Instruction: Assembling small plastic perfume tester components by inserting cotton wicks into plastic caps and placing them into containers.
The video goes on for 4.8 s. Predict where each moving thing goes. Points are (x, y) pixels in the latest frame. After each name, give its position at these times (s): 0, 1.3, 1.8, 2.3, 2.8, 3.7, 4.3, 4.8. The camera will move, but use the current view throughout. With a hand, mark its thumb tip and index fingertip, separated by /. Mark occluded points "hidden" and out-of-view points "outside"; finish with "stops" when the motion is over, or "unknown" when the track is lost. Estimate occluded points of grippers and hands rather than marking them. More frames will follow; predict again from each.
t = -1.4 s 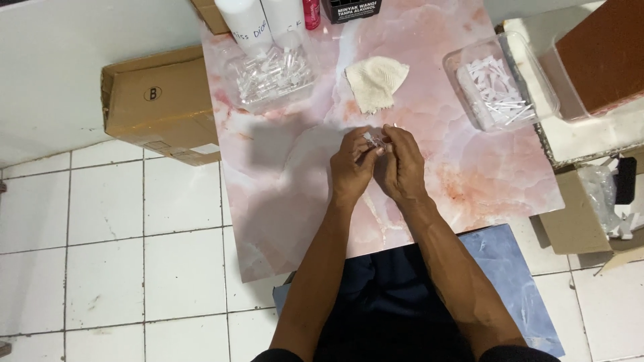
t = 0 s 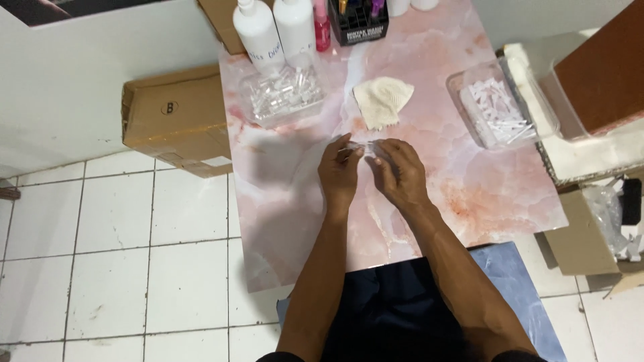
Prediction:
cream cloth: (382, 102) (364, 150) (358, 146) (371, 141) (345, 152) (354, 149) (341, 138) (341, 138)
small clear tester vial: (361, 147) (340, 135) hidden hidden hidden (323, 154) (318, 159) (289, 100)
left hand: (358, 149)/(348, 137) (366, 154)/(364, 146) (356, 152)/(361, 152) (359, 152)/(365, 147) (355, 152)/(350, 144) (320, 161)/(318, 155) (311, 170)/(309, 163) (278, 102)/(279, 98)
right hand: (375, 157)/(376, 145) (377, 148)/(364, 150) (375, 148)/(371, 143) (397, 136)/(387, 132) (361, 156)/(362, 147) (364, 148)/(385, 126) (336, 162)/(336, 141) (304, 100)/(293, 88)

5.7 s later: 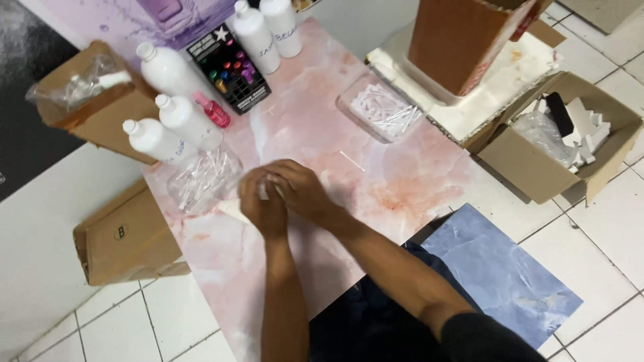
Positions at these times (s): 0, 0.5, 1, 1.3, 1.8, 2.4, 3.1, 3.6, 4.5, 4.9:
cream cloth: (235, 210) (235, 210) (235, 210) (235, 210) (235, 210) (235, 210) (235, 210) (235, 210) (251, 205) (263, 205)
small clear tester vial: hidden hidden hidden hidden hidden hidden (342, 134) (270, 194) hidden hidden
left hand: (266, 175)/(267, 173) (399, 62)/(404, 58) outside outside outside outside (345, 131)/(338, 120) (270, 191)/(264, 184) (297, 209)/(298, 202) (295, 211)/(297, 208)
right hand: (272, 175)/(264, 169) (484, 11)/outside (468, 22)/(483, 17) (444, 50)/(442, 44) (464, 58)/(460, 54) (461, 9)/(463, 1) (348, 135)/(343, 128) (283, 201)/(270, 185) (301, 182)/(304, 186) (305, 175)/(304, 179)

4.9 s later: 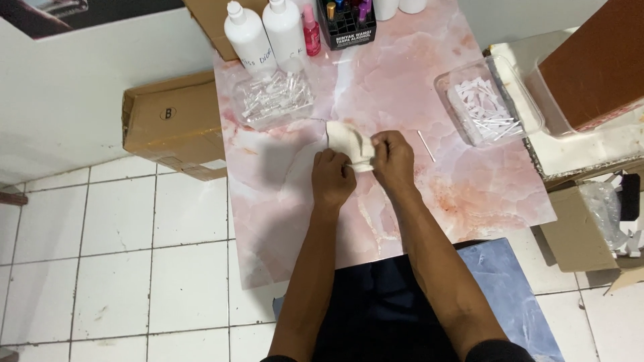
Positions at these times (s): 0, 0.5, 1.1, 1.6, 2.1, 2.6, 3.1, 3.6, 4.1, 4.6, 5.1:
cream cloth: (351, 145) (370, 147) (376, 93) (381, 88) (381, 91) (380, 95) (381, 93) (383, 89) (385, 101) (382, 87) (377, 84)
small clear tester vial: hidden hidden (363, 83) (366, 74) hidden hidden hidden (367, 84) (368, 76) (360, 64) hidden
left hand: (345, 168)/(348, 167) (344, 162)/(346, 159) (366, 85)/(363, 70) (367, 78)/(366, 67) (363, 89)/(367, 66) (366, 88)/(362, 71) (369, 96)/(371, 77) (369, 86)/(366, 72) (375, 81)/(370, 67) (359, 74)/(357, 55) (373, 79)/(367, 65)
right hand: (375, 138)/(372, 141) (383, 127)/(379, 131) (406, 76)/(385, 80) (370, 75)/(375, 65) (376, 70)/(376, 66) (371, 83)/(373, 75) (372, 81)/(373, 73) (373, 83)/(376, 73) (376, 91)/(380, 83) (381, 72)/(379, 66) (364, 68)/(363, 62)

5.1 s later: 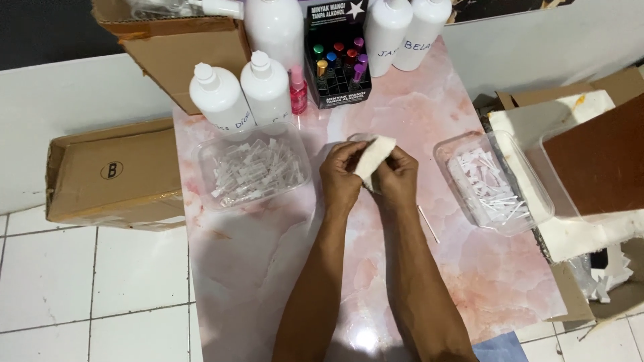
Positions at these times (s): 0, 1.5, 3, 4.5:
cream cloth: (373, 158) (392, 154) (376, 157) (368, 174)
right hand: (364, 152)/(364, 145) (392, 150)/(391, 147) (370, 158)/(365, 154) (362, 164)/(359, 159)

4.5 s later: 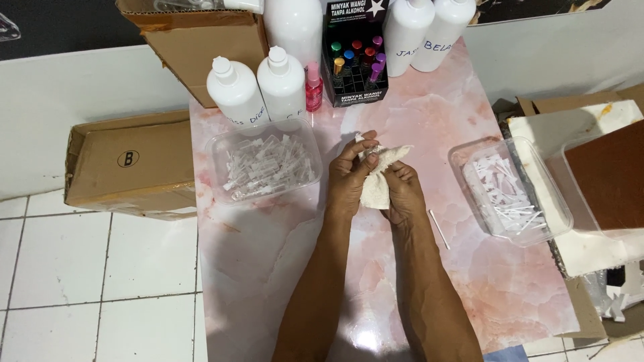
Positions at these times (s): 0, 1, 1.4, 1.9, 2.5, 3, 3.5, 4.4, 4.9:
cream cloth: (380, 176) (394, 169) (383, 158) (399, 159) (374, 156) (391, 171) (371, 155) (384, 185) (406, 165)
small clear tester vial: (368, 150) (387, 152) (378, 147) (375, 146) hidden hidden hidden (380, 158) (378, 151)
left hand: (378, 154)/(377, 142) (388, 168)/(388, 149) (372, 154)/(372, 138) (371, 152)/(371, 136) (369, 160)/(372, 151) (384, 171)/(380, 159) (370, 163)/(371, 149) (387, 160)/(387, 147) (382, 156)/(378, 142)
right hand: (374, 165)/(372, 160) (397, 152)/(399, 142) (381, 163)/(387, 155) (448, 144)/(402, 133) (390, 152)/(379, 143) (396, 151)/(393, 147) (383, 156)/(381, 139) (378, 168)/(379, 164) (411, 152)/(414, 143)

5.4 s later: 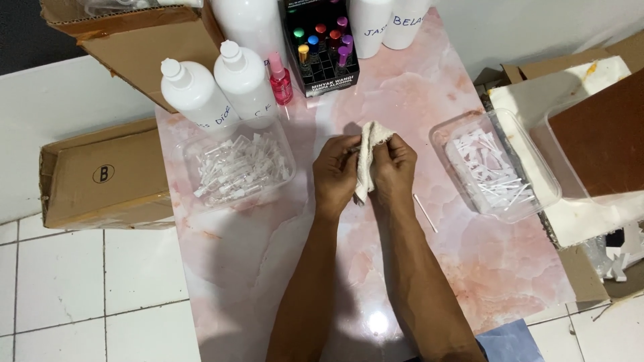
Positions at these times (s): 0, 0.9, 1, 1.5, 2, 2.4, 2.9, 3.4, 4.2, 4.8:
cream cloth: (368, 157) (350, 178) stops
small clear tester vial: (350, 141) (349, 146) (350, 145) (351, 136) (350, 140) (359, 145) (367, 141) stops
white cotton wick stick: (426, 213) (414, 205) (402, 187) (367, 149) (360, 151) (362, 154) stops
left hand: (357, 150)/(360, 135) (350, 150)/(352, 135) (351, 148)/(345, 129) (347, 142)/(343, 124) (354, 144)/(349, 126) (363, 144)/(359, 127) (368, 147)/(359, 124) (375, 151)/(358, 126) (366, 147)/(358, 124) (375, 152)/(362, 133)
right hand: (374, 140)/(365, 144) (421, 207)/(422, 206) (412, 192)/(413, 195) (380, 153)/(376, 155) (374, 152)/(372, 155) stops

